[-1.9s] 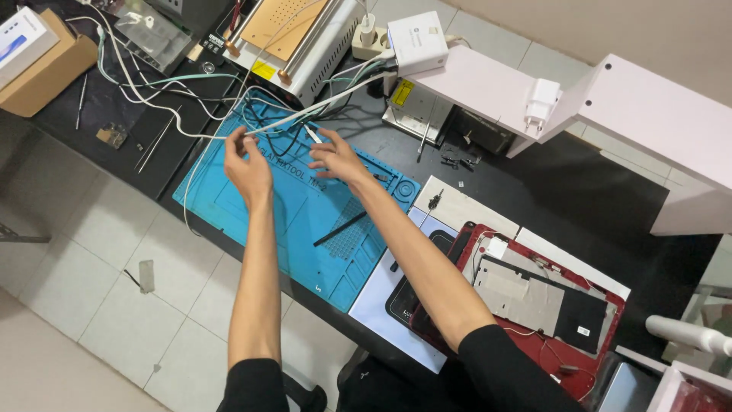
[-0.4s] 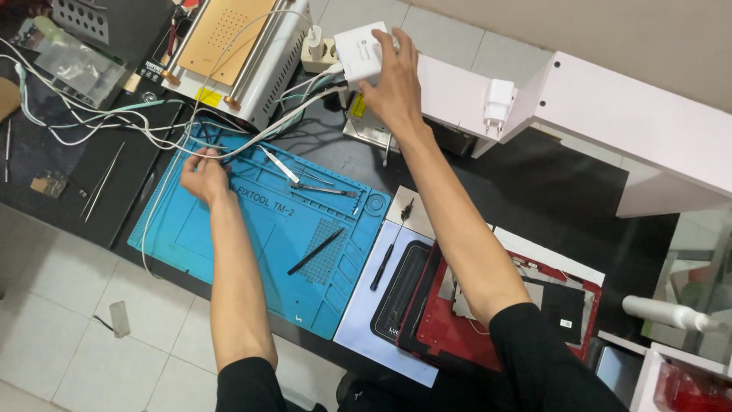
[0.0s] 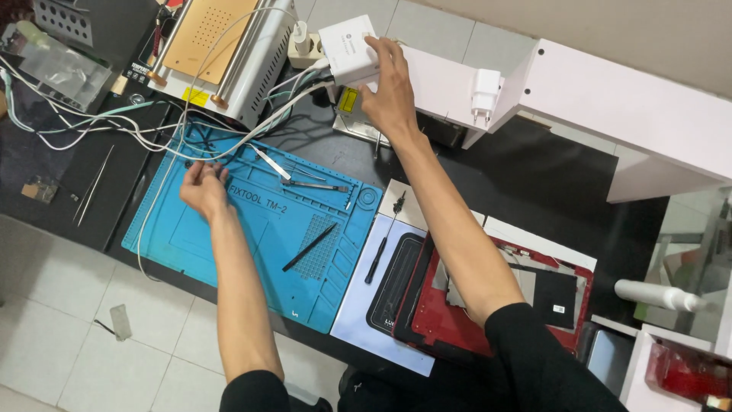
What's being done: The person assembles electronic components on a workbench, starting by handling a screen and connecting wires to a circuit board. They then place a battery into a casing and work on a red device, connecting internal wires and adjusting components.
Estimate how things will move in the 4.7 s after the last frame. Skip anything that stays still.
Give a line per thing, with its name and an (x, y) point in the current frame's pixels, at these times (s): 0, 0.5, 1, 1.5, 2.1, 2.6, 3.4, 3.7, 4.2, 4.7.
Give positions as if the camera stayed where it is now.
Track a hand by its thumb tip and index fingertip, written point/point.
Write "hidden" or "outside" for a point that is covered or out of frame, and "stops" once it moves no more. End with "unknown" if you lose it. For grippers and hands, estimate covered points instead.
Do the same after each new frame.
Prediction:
red laptop lid casing with wires: (509, 298) (509, 298) (509, 298) (516, 300) (507, 292) (511, 297) (512, 284) (515, 272) (540, 224) (550, 208)
silver and black laptop keyboard: (526, 292) (526, 292) (526, 292) (527, 288) (517, 281) (522, 285) (521, 278) (524, 265) (550, 213) (558, 199)
laptop body with black screen: (457, 346) (457, 346) (457, 346) (457, 346) (457, 346) outside outside (651, 410) (627, 336) (639, 308)
black tweezers: (310, 248) (339, 222) (376, 205) (388, 227) (361, 207) (343, 218) stops
white multi-port charger box: (350, 48) (367, 36) stops
left hand: (207, 163)/(205, 157) (338, 227)/(329, 218) (373, 206)/(369, 207) (439, 254)/(428, 251) (362, 227)/(355, 227) (443, 263)/(424, 255) (463, 257)/(450, 239) (454, 233)/(444, 228) (477, 183)/(466, 176) (484, 169)/(474, 163)
right hand: (362, 90)/(368, 42) (491, 195)/(489, 196) (577, 278)/(596, 267) (577, 310)/(612, 300) (566, 310)/(595, 301) (569, 311)/(594, 301) (575, 313)/(602, 295) (577, 305)/(615, 295) (609, 254)/(641, 240) (626, 244)/(637, 232)

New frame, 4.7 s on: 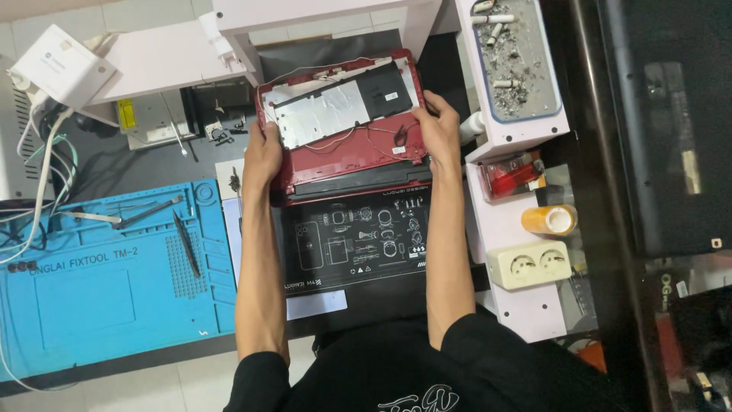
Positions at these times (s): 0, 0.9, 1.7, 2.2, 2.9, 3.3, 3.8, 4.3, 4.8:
red laptop lid casing with wires: (342, 118) (346, 99) (345, 89) (341, 87) (340, 86) (336, 86) (336, 88) (335, 90) (341, 95)
silver and black laptop keyboard: (343, 105) (343, 83) (341, 70) (337, 69) (337, 67) (336, 70) (335, 71) (337, 75) (342, 80)
laptop body with black screen: (348, 169) (352, 153) (351, 143) (349, 134) (346, 133) (342, 135) (341, 136) (343, 101) (343, 101)
left hand: (268, 122)/(267, 120) (270, 106)/(268, 107) (270, 102)/(266, 104) (271, 104)/(267, 107) (265, 110)/(260, 104) (262, 110)/(258, 106) (263, 107)/(257, 104) (259, 107)/(258, 111) (263, 116)/(260, 122)
right hand: (416, 107)/(424, 90) (420, 91)/(428, 69) (420, 78)/(420, 58) (413, 70)/(415, 54) (409, 78)/(413, 56) (407, 88)/(412, 71) (405, 92)/(410, 71) (408, 89)/(412, 75) (415, 97)/(418, 80)

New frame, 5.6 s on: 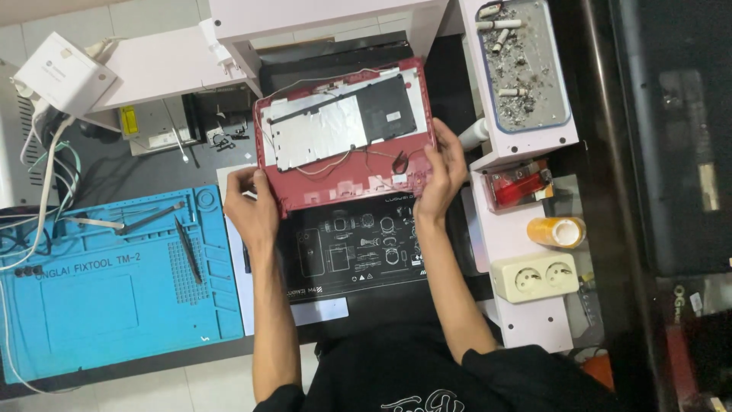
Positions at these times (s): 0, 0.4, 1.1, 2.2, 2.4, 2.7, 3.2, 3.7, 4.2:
red laptop lid casing with wires: (347, 136) (348, 231) (356, 243) (358, 230) (358, 230) (358, 230) (355, 231) (361, 230) (360, 220)
silver and black laptop keyboard: (343, 121) (348, 216) (354, 230) (343, 94) (345, 91) (343, 81) (339, 87) stops
laptop body with black screen: (337, 59) (337, 59) (337, 59) (337, 59) (337, 59) (337, 59) (337, 59) (337, 59) (345, 105)
left hand: (259, 174)/(257, 174) (267, 261)/(263, 259) (307, 255)/(291, 245) (284, 103)/(272, 95) (290, 99)/(275, 91) (287, 103)/(271, 88) (280, 235)/(267, 221) (291, 222)/(282, 209) (273, 156)/(263, 142)
right hand: (426, 148)/(433, 123) (430, 236)/(434, 214) (404, 240)/(419, 210) (400, 103)/(411, 79) (397, 101)/(406, 81) (393, 104)/(402, 79) (411, 195)/(422, 166) (418, 200)/(420, 175) (422, 122)/(443, 106)

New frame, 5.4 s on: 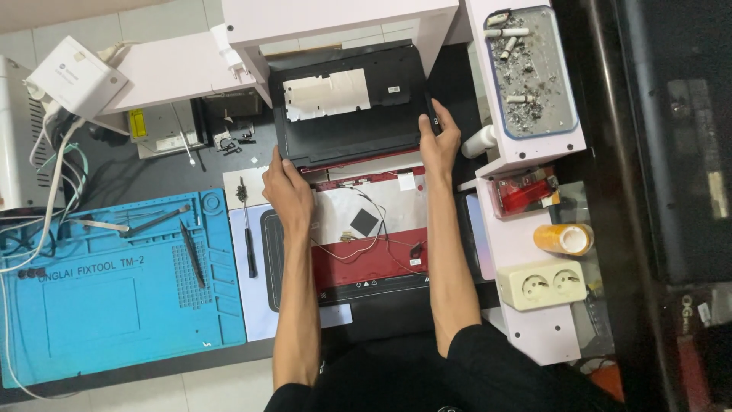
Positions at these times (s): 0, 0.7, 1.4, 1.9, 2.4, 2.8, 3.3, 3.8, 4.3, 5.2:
red laptop lid casing with wires: (365, 229) (365, 229) (365, 229) (365, 229) (365, 229) (365, 229) (367, 229) (365, 226) (361, 195) (365, 183)
silver and black laptop keyboard: (347, 92) (341, 68) (340, 59) (341, 60) (343, 60) stops
laptop body with black screen: (352, 109) (349, 91) (349, 81) stops
left hand: (286, 162)/(275, 147) (278, 145)/(273, 130) (277, 131)/(273, 117) (280, 130)/(272, 118) (280, 128)/(274, 113) (270, 138)/(268, 124) (295, 216)/(282, 204) (293, 211)/(288, 203) (291, 182)/(286, 174) (314, 205)/(299, 187)
right hand: (422, 118)/(432, 100) (422, 97)/(431, 77) (420, 86)/(429, 68) (414, 97)/(425, 78) (416, 104)/(430, 83) (423, 113)/(437, 88) (421, 191)/(443, 160) (430, 193)/(444, 167) (427, 164)/(442, 136) (393, 199)/(394, 174)

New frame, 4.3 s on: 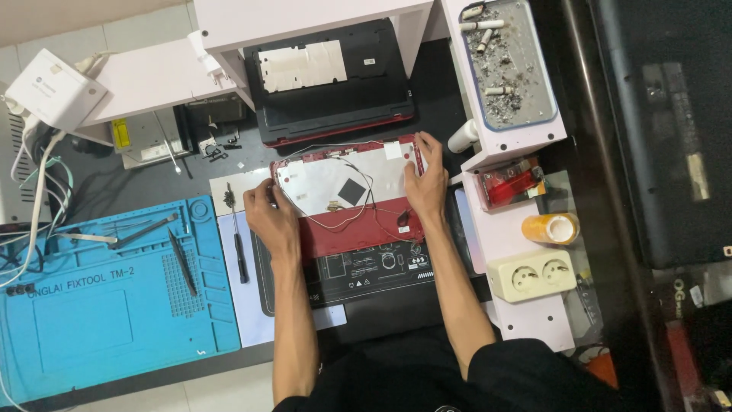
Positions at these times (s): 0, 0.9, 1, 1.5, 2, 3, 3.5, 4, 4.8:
red laptop lid casing with wires: (348, 197) (350, 184) stops
left hand: (276, 188)/(271, 180) (300, 210)/(284, 192) (307, 212)/(291, 193) (308, 213)/(301, 201) (323, 234)/(319, 225) (271, 250)/(264, 253) (353, 343)/(341, 294) (327, 178)/(320, 170) (328, 151)/(322, 149)
right hand: (412, 163)/(425, 134) (379, 199)/(379, 174) (375, 207)/(374, 182) (375, 208)/(371, 181) (375, 208)/(377, 178) (375, 207)/(379, 177) (374, 206)/(380, 176) (354, 155)/(361, 147) (352, 142)/(358, 140)

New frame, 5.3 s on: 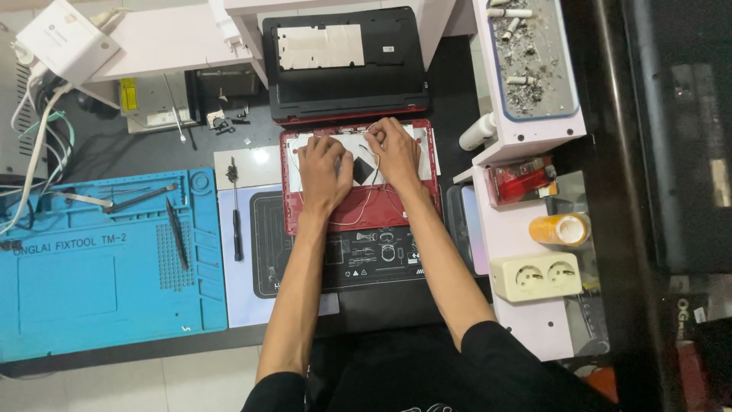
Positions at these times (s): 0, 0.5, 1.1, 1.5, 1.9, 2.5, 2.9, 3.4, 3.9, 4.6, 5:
left hand: (345, 154)/(342, 157) (348, 153)/(342, 134) (349, 153)/(346, 131) (345, 152)/(344, 136) (344, 151)/(342, 136) (346, 151)/(344, 133) (348, 151)/(344, 133) (349, 152)/(346, 132) (348, 153)/(351, 130) (349, 155)/(357, 131) (349, 150)/(345, 148)

